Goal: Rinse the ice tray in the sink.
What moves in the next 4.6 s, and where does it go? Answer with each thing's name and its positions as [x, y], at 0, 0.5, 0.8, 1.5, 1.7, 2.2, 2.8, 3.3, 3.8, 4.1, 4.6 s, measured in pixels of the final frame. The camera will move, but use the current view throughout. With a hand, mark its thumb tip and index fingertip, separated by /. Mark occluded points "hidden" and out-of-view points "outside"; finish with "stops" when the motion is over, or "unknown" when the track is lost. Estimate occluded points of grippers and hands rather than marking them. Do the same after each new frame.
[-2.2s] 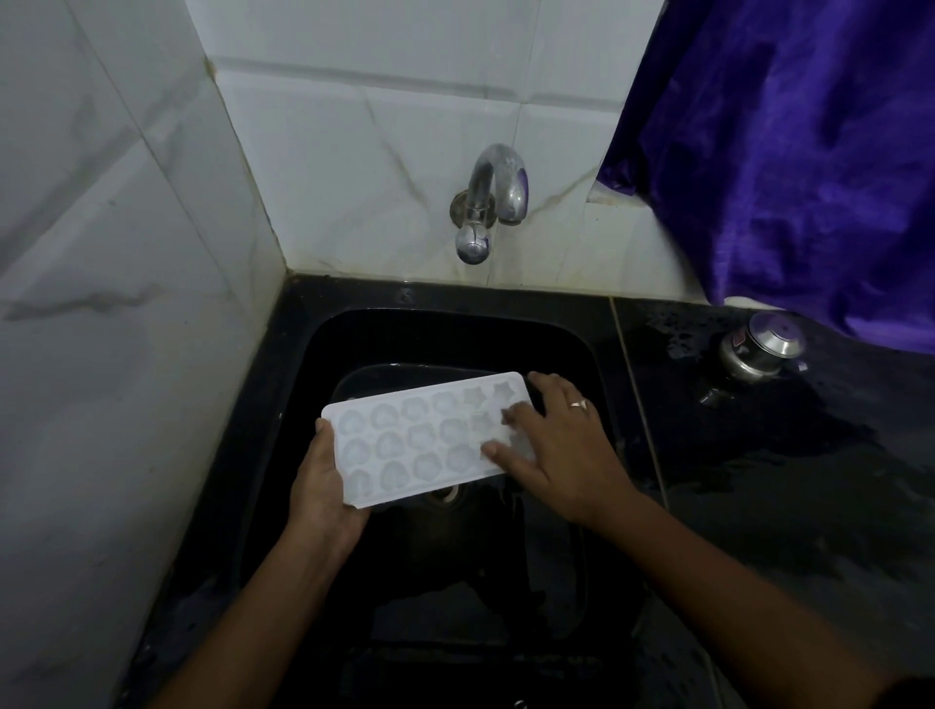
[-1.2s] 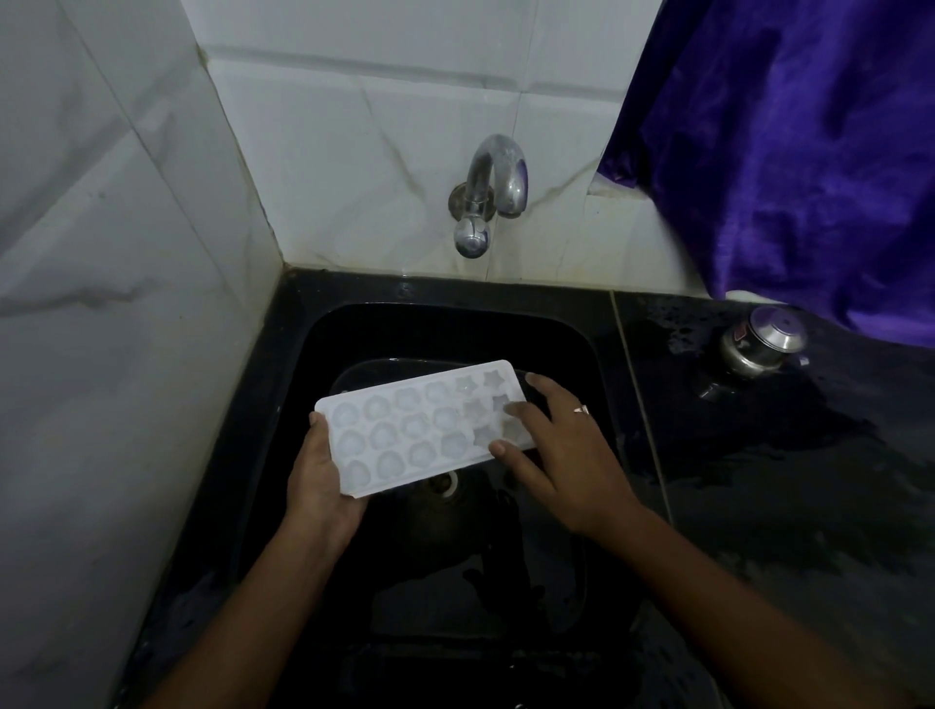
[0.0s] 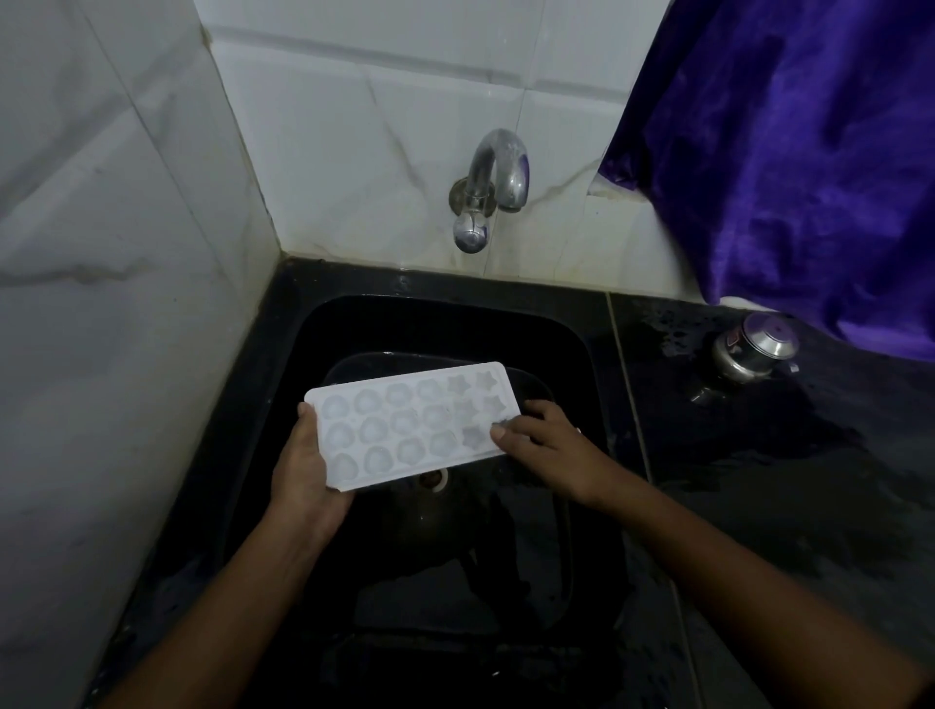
white ice tray: [415, 424] [422, 429] [419, 425] [428, 423] [432, 426] [428, 419] [439, 421] [440, 421] [449, 424] [456, 423] [483, 420]
left hand: [310, 400]/[359, 402] [316, 404]/[364, 407] [309, 398]/[358, 401] [321, 398]/[370, 401] [327, 401]/[374, 406] [325, 404]/[374, 404] [328, 406]/[379, 404] [333, 405]/[383, 403] [341, 413]/[385, 410] [350, 417]/[397, 412] [374, 422]/[413, 418]
right hand: [493, 433]/[490, 443] [489, 443]/[504, 448] [492, 428]/[495, 447] [492, 432]/[507, 444] [492, 434]/[510, 449] [497, 427]/[509, 424] [486, 441]/[491, 437] [484, 443]/[495, 442] [500, 458]/[502, 436] [519, 455]/[512, 433] [532, 441]/[528, 433]

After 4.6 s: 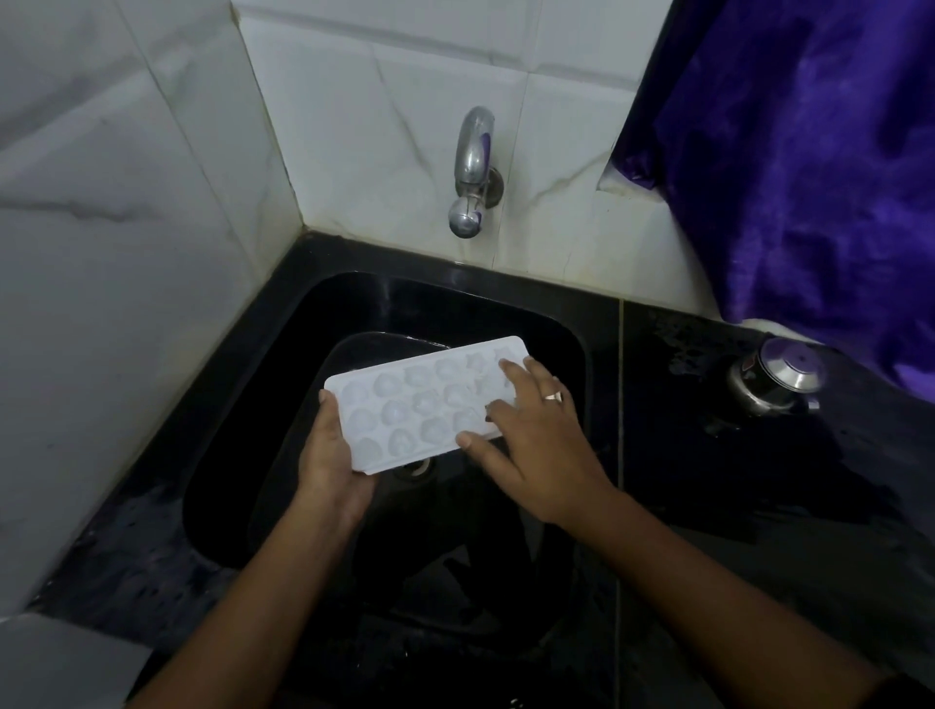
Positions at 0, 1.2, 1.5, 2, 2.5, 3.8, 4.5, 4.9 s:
white ice tray: [437, 402] [432, 397] [431, 401] [431, 405] [439, 406] [391, 388] stops
left hand: [329, 386]/[375, 391] [328, 379]/[376, 384] [327, 381]/[375, 388] [323, 384]/[372, 389] [326, 387]/[375, 392] [297, 350]/[348, 362] [289, 356]/[342, 363] [289, 357]/[344, 365]
right hand: [471, 428]/[485, 424] [481, 420]/[489, 413] [479, 426]/[488, 416] [469, 444]/[487, 420] [441, 462]/[458, 433] [396, 415]/[416, 421] [379, 402]/[400, 426] [375, 439]/[415, 424]

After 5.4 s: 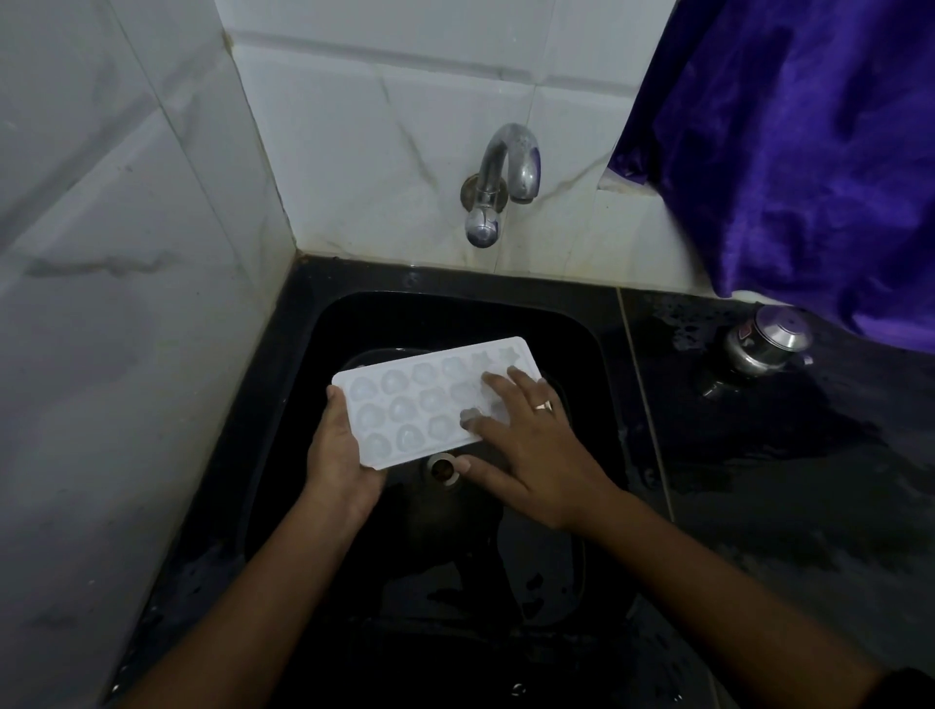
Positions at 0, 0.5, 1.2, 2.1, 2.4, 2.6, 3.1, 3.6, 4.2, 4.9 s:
white ice tray: [443, 402] [457, 398] [452, 400] [464, 404] stops
left hand: [333, 385]/[385, 384] [350, 384]/[402, 383] [348, 384]/[398, 382] [356, 388]/[405, 390] stops
right hand: [462, 457]/[467, 424] [469, 432]/[480, 420] [465, 467]/[480, 422] [441, 462]/[455, 437] [453, 456]/[458, 430] [454, 463]/[463, 432] [450, 451]/[462, 429] [448, 452]/[462, 437] [448, 452]/[462, 443] [452, 453]/[462, 431]

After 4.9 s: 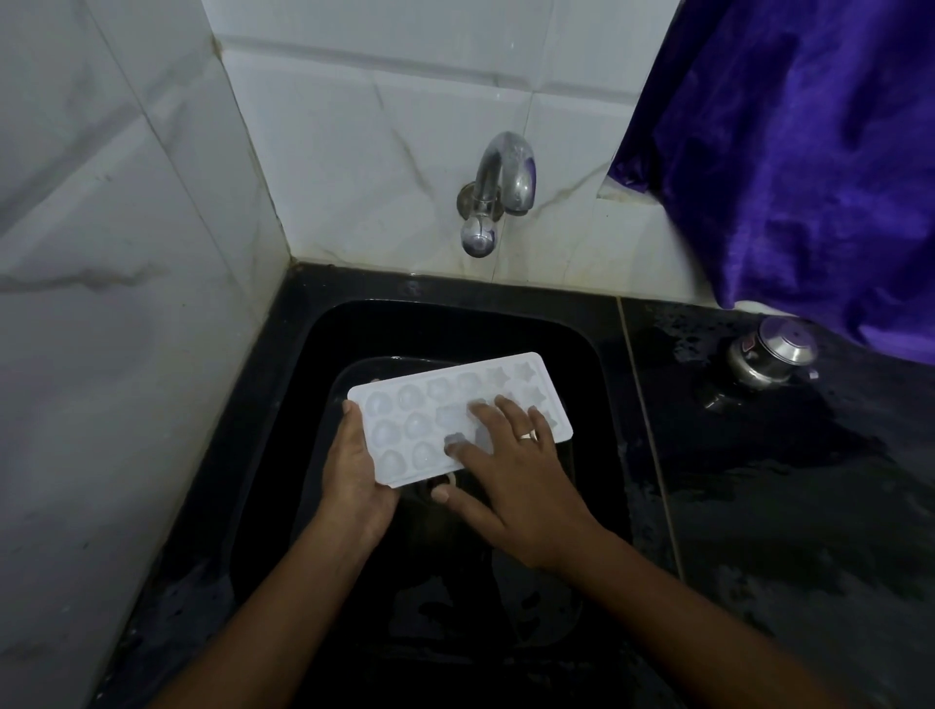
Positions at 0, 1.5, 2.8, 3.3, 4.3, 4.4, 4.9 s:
white ice tray: [459, 418] [472, 414] [476, 416] [478, 414] stops
left hand: [352, 401]/[404, 404] [362, 393]/[414, 398] [368, 395]/[418, 401] [369, 394]/[422, 403] [368, 392]/[415, 396] [374, 395]/[423, 401] [374, 389]/[427, 399]
right hand: [443, 473]/[455, 448] [419, 494]/[436, 459] [432, 483]/[444, 457] [418, 489]/[441, 458] [438, 491]/[447, 452] [436, 479]/[451, 452] [419, 492]/[443, 456]

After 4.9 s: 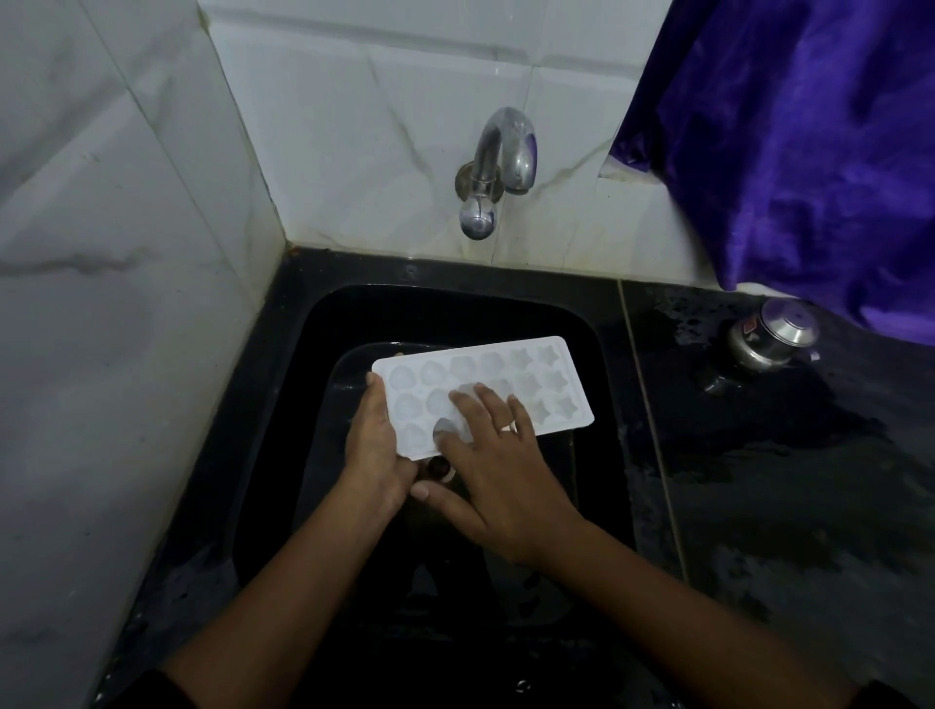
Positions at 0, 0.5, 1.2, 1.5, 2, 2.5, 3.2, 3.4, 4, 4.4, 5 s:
white ice tray: [482, 396] [481, 402] [485, 397] [479, 395] [489, 406] [477, 411] [443, 421] [448, 418] [465, 364] [448, 372] [410, 367]
left hand: [372, 374]/[426, 384] [372, 381]/[423, 389] [382, 376]/[439, 387] [374, 377]/[429, 384] [382, 383]/[442, 396] [369, 388]/[417, 388] [348, 385]/[380, 392] [335, 372]/[379, 376] [352, 304]/[403, 322] [314, 342]/[351, 352] [317, 342]/[345, 348]
right hand: [420, 476]/[443, 440] [435, 465]/[444, 438] [397, 484]/[417, 449] [408, 485]/[418, 442] [398, 480]/[419, 455] [408, 502]/[412, 453] [526, 458]/[518, 410] [530, 433]/[534, 412] [538, 324]/[536, 343] [526, 410]/[526, 395] [485, 203]/[471, 225]

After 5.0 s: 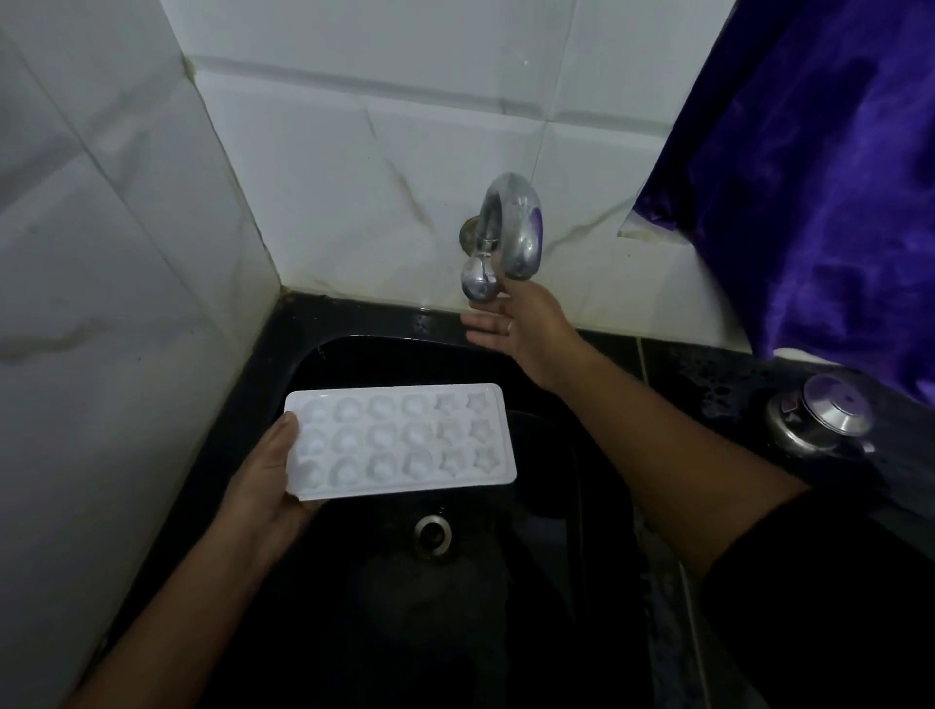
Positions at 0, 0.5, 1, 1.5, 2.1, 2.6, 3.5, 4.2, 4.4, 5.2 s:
white ice tray: [400, 439] [402, 438] [392, 449] [388, 452] [400, 448] [407, 451] [379, 455] [418, 446] [424, 451] [470, 434]
left hand: [295, 413]/[330, 414] [297, 415]/[334, 414] [290, 430]/[339, 429] [278, 435]/[336, 436] [309, 424]/[368, 418] [310, 425]/[358, 429] [268, 453]/[317, 434] [309, 425]/[360, 415] [318, 423]/[362, 423] [370, 388]/[404, 397]
right hand: [491, 265]/[475, 285] [486, 264]/[488, 281] [497, 416]/[482, 405] [476, 388]/[482, 413] [486, 401]/[485, 414] [496, 390]/[496, 420] [475, 388]/[470, 429] [497, 421]/[512, 389] [495, 501]/[507, 423] [485, 495]/[497, 401]

